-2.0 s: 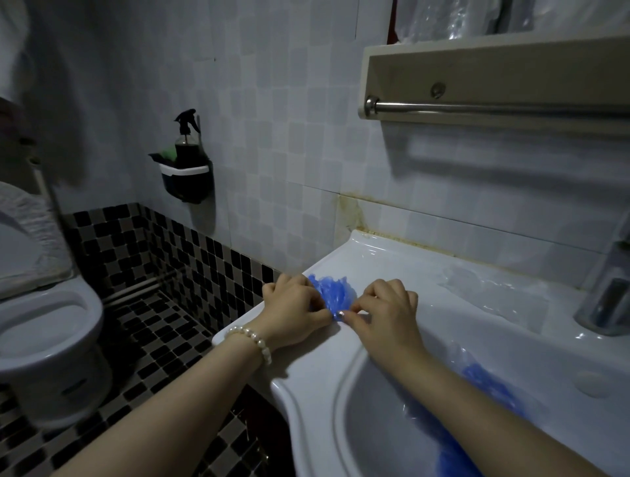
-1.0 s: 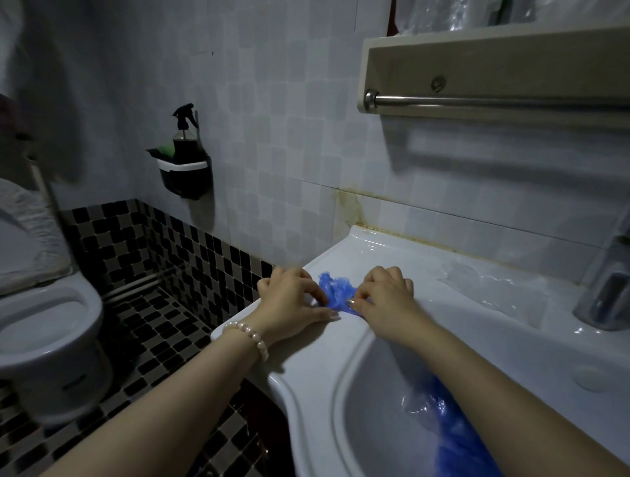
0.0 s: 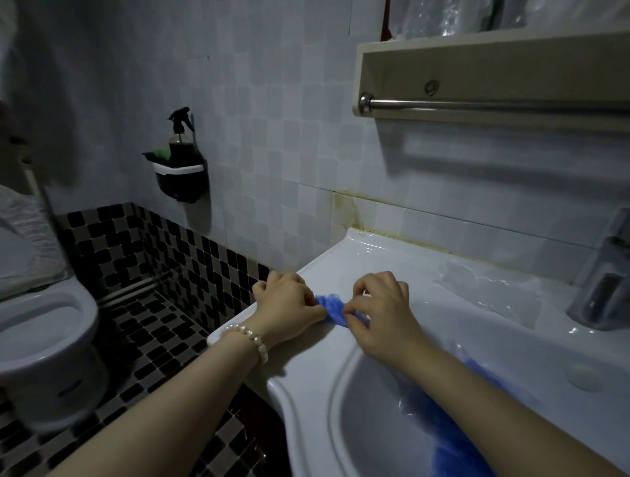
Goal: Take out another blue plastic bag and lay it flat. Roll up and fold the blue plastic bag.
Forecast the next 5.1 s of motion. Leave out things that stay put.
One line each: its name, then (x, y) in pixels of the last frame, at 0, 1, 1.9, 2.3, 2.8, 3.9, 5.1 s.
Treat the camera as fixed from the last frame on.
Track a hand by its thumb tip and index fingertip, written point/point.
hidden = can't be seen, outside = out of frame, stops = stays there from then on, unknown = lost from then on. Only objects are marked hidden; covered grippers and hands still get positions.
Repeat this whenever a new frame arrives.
small rolled blue plastic bag: (333, 309) (331, 307) (344, 315) (416, 326) (547, 280) (399, 276) (405, 265)
transparent plastic bag: (489, 294) (489, 294) (489, 294) (489, 294) (489, 294) (370, 252) (385, 268)
left hand: (324, 301)/(316, 309) (329, 293)/(320, 290) (335, 324)/(327, 325) (416, 312)/(406, 320) (506, 302)/(507, 279) (384, 281)/(388, 283) (403, 285)/(400, 280)
right hand: (340, 311)/(343, 316) (338, 302)/(338, 297) (352, 296)/(352, 299) (412, 323)/(406, 319) (536, 278)/(535, 292) (398, 281)/(399, 286) (394, 264)/(391, 271)

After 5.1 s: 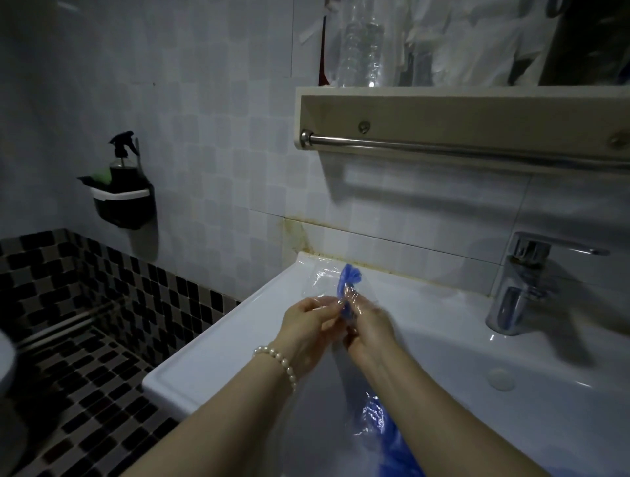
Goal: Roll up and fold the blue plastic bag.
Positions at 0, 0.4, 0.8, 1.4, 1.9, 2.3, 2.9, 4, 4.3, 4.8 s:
small rolled blue plastic bag: (346, 288) (327, 281) (329, 280) (346, 283) (350, 287) (352, 287) (354, 293) (354, 297) (338, 290) (335, 284)
transparent plastic bag: (330, 291) (323, 285) (329, 293) (344, 306) (349, 318) (350, 322) (354, 334) (350, 340) (347, 336) (343, 328)
left hand: (344, 307)/(342, 303) (331, 309)/(324, 296) (335, 307)/(317, 290) (331, 304)/(337, 299) (337, 301)/(337, 310) (335, 305)/(338, 303) (337, 289)/(333, 314) (334, 287)/(343, 309) (328, 297)/(329, 300) (322, 293)/(320, 289)
right hand: (336, 287)/(334, 295) (335, 304)/(330, 294) (378, 287)/(368, 307) (354, 298)/(359, 300) (354, 304)/(358, 305) (350, 290)/(351, 304) (349, 321)/(351, 316) (348, 321)/(346, 316) (356, 292)/(353, 309) (363, 286)/(353, 306)

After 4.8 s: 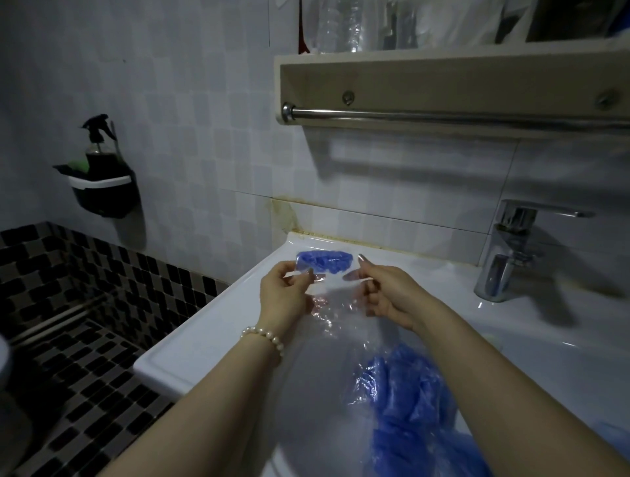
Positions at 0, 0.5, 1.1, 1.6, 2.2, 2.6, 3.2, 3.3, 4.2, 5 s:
small rolled blue plastic bag: (325, 262) (293, 250) (308, 257) (331, 266) stops
transparent plastic bag: (333, 303) (316, 275) (318, 282) (352, 304) stops
blue plastic bag with elastic rim: hidden hidden hidden outside outside (405, 229) (260, 266) (272, 271) (243, 314) (259, 283)
loose crumpled blue plastic bag: hidden hidden hidden outside outside (394, 416) (342, 473) stops
left hand: (311, 270)/(309, 266) (285, 270)/(271, 257) (291, 257)/(282, 258) (402, 320)/(405, 311) (498, 417)/(514, 404) (335, 360)/(344, 326) (255, 259)/(221, 229) (251, 262)/(219, 237) (222, 235)/(225, 256) (195, 279)/(194, 278)
right hand: (352, 261)/(343, 282) (341, 261)/(342, 277) (342, 296)/(350, 273) (467, 370)/(463, 361) (587, 471)/(590, 460) (416, 222)/(406, 181) (260, 245)/(243, 228) (270, 255)/(259, 228) (255, 296)/(270, 224) (299, 262)/(310, 282)

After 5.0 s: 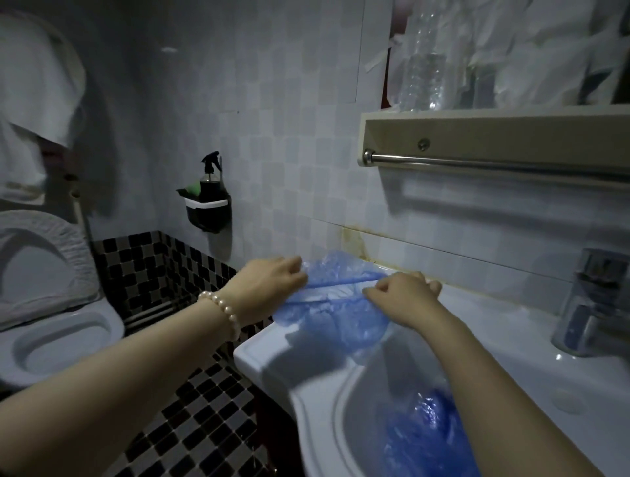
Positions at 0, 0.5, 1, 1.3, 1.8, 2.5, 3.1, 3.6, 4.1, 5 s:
blue plastic bag with elastic rim: (335, 300) (335, 297) (337, 350) (362, 179) (355, 184) (320, 310) (319, 313) (316, 310) (315, 312) (308, 319)
left hand: (285, 290)/(286, 289) (274, 264)/(269, 273) (268, 317)/(283, 316) (264, 173)/(271, 181) (261, 180)/(266, 190) (267, 357)/(274, 351) (267, 365)/(268, 367) (289, 347)/(289, 345) (286, 365)/(285, 367) (286, 362)/(321, 342)
right hand: (369, 287)/(377, 306) (398, 281)/(387, 276) (397, 317)/(387, 309) (453, 177)/(451, 165) (454, 198)/(448, 194) (372, 328)/(366, 329) (361, 345)/(368, 354) (349, 370)/(351, 353) (353, 364)/(361, 370) (348, 348)/(302, 286)

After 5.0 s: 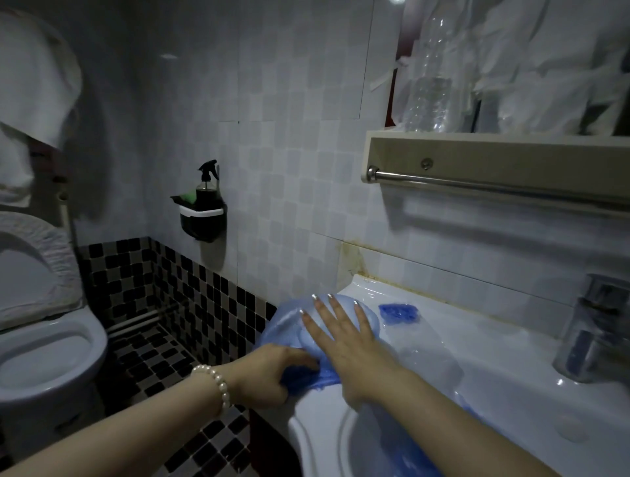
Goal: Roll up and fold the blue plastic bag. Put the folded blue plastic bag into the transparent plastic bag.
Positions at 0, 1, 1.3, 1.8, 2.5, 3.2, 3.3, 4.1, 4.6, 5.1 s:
blue plastic bag with elastic rim: (310, 339) (309, 360) (311, 358) (309, 349) (325, 370) (327, 372) (327, 373) (293, 400) (322, 364) (321, 349)
left hand: (286, 385)/(322, 363) (299, 341)/(318, 331) (272, 340)/(262, 349) (262, 332)/(250, 338) (317, 345)/(332, 341) (343, 408)/(324, 328) (346, 405)/(322, 328) (297, 340)/(286, 349) (270, 354)/(311, 350) (302, 393)/(300, 360)
right hand: (350, 371)/(305, 304) (349, 370)/(312, 325) (353, 372)/(310, 328) (365, 379)/(311, 332) (339, 328)/(337, 311) (317, 345)/(316, 319) (317, 343)/(316, 318) (290, 436)/(302, 410) (373, 385)/(343, 352) (367, 362)/(359, 364)

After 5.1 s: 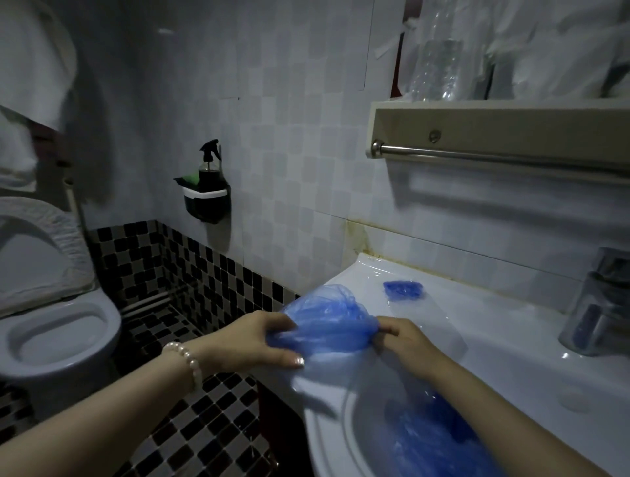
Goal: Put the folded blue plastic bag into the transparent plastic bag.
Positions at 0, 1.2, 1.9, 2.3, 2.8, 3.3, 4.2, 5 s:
blue plastic bag with elastic rim: (325, 325) (328, 329) (331, 323) (321, 326) (314, 329) (317, 328) (318, 336) (321, 373)
left hand: (306, 365)/(304, 335) (284, 302)/(287, 295) (339, 282)/(328, 295) (329, 337)/(328, 344) (323, 326)/(307, 347) (311, 342)/(300, 327) (302, 333)/(318, 333) (332, 325)/(347, 324)
right hand: (371, 337)/(363, 339) (377, 313)/(379, 304) (377, 292)/(374, 302) (367, 323)/(346, 290) (342, 330)/(347, 343) (345, 329)/(357, 327) (357, 338)/(338, 328) (355, 324)/(338, 324)

